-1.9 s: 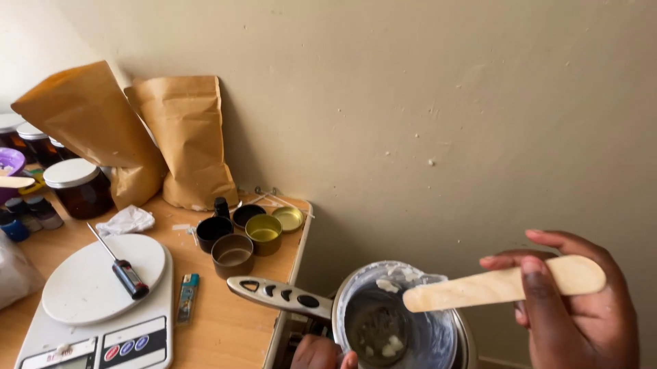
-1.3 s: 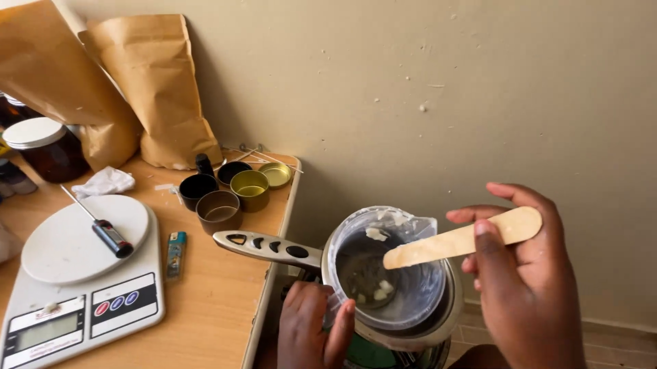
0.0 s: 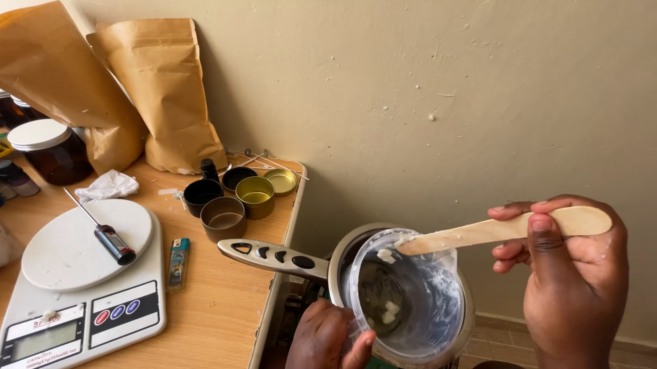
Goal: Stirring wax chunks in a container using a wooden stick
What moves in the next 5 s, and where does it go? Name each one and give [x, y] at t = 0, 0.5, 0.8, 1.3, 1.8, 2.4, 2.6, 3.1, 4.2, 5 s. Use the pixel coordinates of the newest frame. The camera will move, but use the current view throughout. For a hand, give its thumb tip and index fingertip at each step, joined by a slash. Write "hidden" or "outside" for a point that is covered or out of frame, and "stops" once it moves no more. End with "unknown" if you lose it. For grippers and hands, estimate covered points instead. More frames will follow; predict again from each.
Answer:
wooden stirring stick: [505, 231] [517, 237] [484, 212] [478, 260] [452, 244] [395, 272] [447, 265] [421, 247] [423, 236] [554, 206]
left hand: [372, 334]/[349, 329] [371, 328]/[349, 327] [359, 324]/[338, 341] [365, 327]/[340, 344] [351, 319]/[333, 338] [351, 323]/[334, 342] [348, 322]/[333, 341] [348, 322]/[335, 342] [347, 321]/[337, 347] [343, 317]/[334, 342]
right hand: [539, 215]/[541, 213] [554, 210]/[556, 213] [512, 186]/[515, 185] [510, 237]/[503, 232] [472, 228]/[470, 225] [383, 273]/[377, 280] [478, 247]/[466, 247] [444, 248]/[435, 244] [454, 208]/[437, 216] [654, 161]/[626, 163]

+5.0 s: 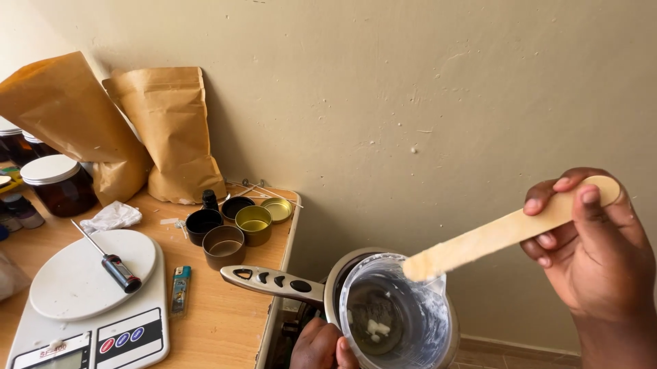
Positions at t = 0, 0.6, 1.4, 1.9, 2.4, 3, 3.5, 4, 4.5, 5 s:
wooden stirring stick: [511, 230] [453, 221] [488, 261] [433, 231] [443, 258] [396, 279] [395, 271] [410, 292] [404, 304] [399, 307]
right hand: [578, 194]/[560, 195] [473, 182]/[473, 190] [520, 240]/[511, 244] [456, 212]/[447, 216] [458, 238]/[453, 243] [413, 273]/[405, 276] [400, 276]/[392, 271] [420, 290]/[400, 277] [414, 285]/[400, 291] [407, 292]/[391, 297]

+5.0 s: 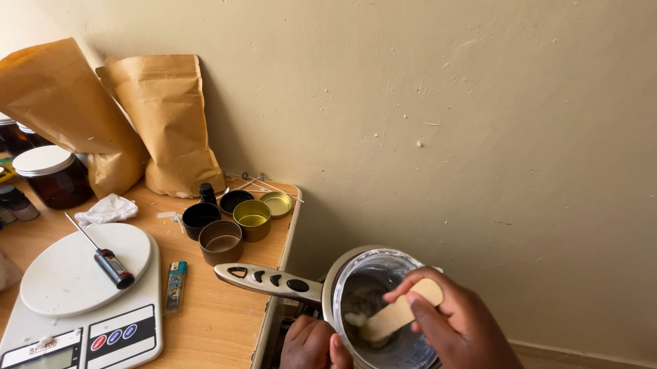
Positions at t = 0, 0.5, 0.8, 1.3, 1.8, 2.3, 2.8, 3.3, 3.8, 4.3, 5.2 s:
wooden stirring stick: [402, 311] [408, 289] [408, 291] [403, 291] [407, 290] [402, 288] [398, 281] [399, 280] [430, 287] [434, 280] [407, 307]
clear plastic measuring jug: [389, 312] [380, 307] [380, 305] [378, 302] [383, 303] [375, 300] [371, 299] [371, 299] [393, 309] [398, 311] [390, 307]
left hand: [335, 332]/[325, 354] [329, 332]/[325, 353] [348, 335]/[325, 312] [348, 323]/[322, 290] [355, 325]/[330, 293] [342, 321]/[323, 290] [333, 316]/[319, 289] [335, 319]/[320, 296] [348, 327]/[333, 294] [352, 326]/[339, 295] [342, 322]/[332, 292]
right hand: [412, 294]/[394, 299] [417, 282]/[398, 278] [417, 282]/[400, 282] [411, 279]/[394, 287] [421, 276]/[402, 280] [412, 273]/[399, 269] [407, 261]/[390, 258] [407, 262]/[391, 258] [436, 274]/[426, 272] [444, 270]/[419, 272] [409, 287]/[406, 283]

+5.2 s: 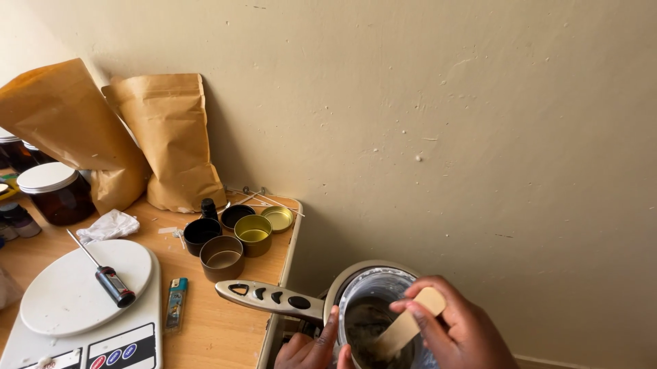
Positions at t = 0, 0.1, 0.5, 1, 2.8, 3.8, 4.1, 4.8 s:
wooden stirring stick: [409, 324] [419, 308] [421, 309] [409, 306] [421, 321] [384, 349] [395, 361] outside
clear plastic measuring jug: [391, 324] [391, 323] [391, 326] [392, 327] hidden [390, 333] [391, 331] [401, 351]
right hand: [410, 304]/[407, 299] [421, 297]/[416, 297] [418, 301]/[411, 302] [411, 299]/[398, 296] [421, 305]/[409, 309] [395, 338]/[382, 328] [403, 359]/[391, 346] outside

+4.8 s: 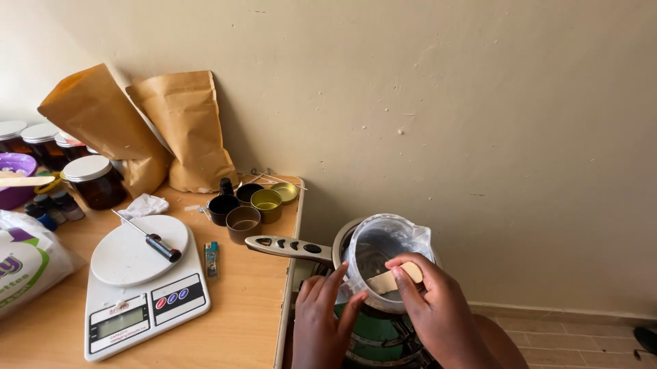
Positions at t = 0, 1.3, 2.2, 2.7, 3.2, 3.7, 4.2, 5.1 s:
wooden stirring stick: [394, 279] [405, 299] [387, 280] [389, 275] [389, 270] [392, 267] stops
left hand: [365, 295]/[348, 266] [367, 310]/[352, 288] [358, 302]/[348, 284] [356, 302]/[346, 284] [355, 300]/[344, 283] [348, 298]/[342, 281] [337, 300]/[340, 279] [340, 298]/[342, 279]
right hand: [397, 269]/[388, 270] [411, 297]/[406, 289] [388, 282]/[387, 274] [394, 279]/[394, 268] [395, 275]/[392, 264] [398, 271]/[393, 261] [399, 262]/[394, 257] [401, 262]/[396, 254]

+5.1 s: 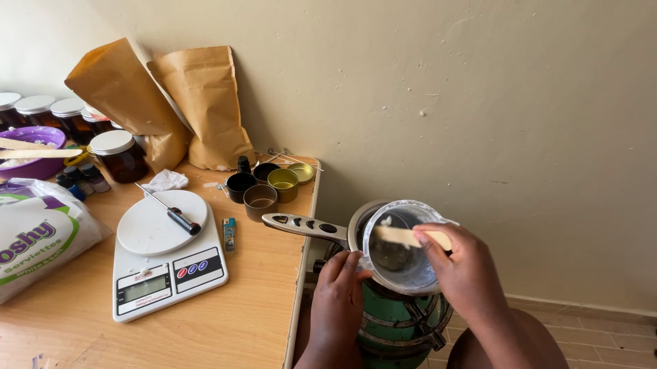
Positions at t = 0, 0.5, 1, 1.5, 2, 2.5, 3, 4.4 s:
wooden stirring stick: [413, 238] [412, 236] [417, 235] [412, 238] [410, 240] [414, 236] [424, 230] [426, 250]
right hand: [422, 237]/[417, 230] [421, 232]/[417, 228] [428, 231]/[422, 228] [420, 235]/[415, 229] [417, 236]/[412, 233] [423, 236]/[418, 229] [430, 233]/[426, 224] [431, 238]/[429, 240]

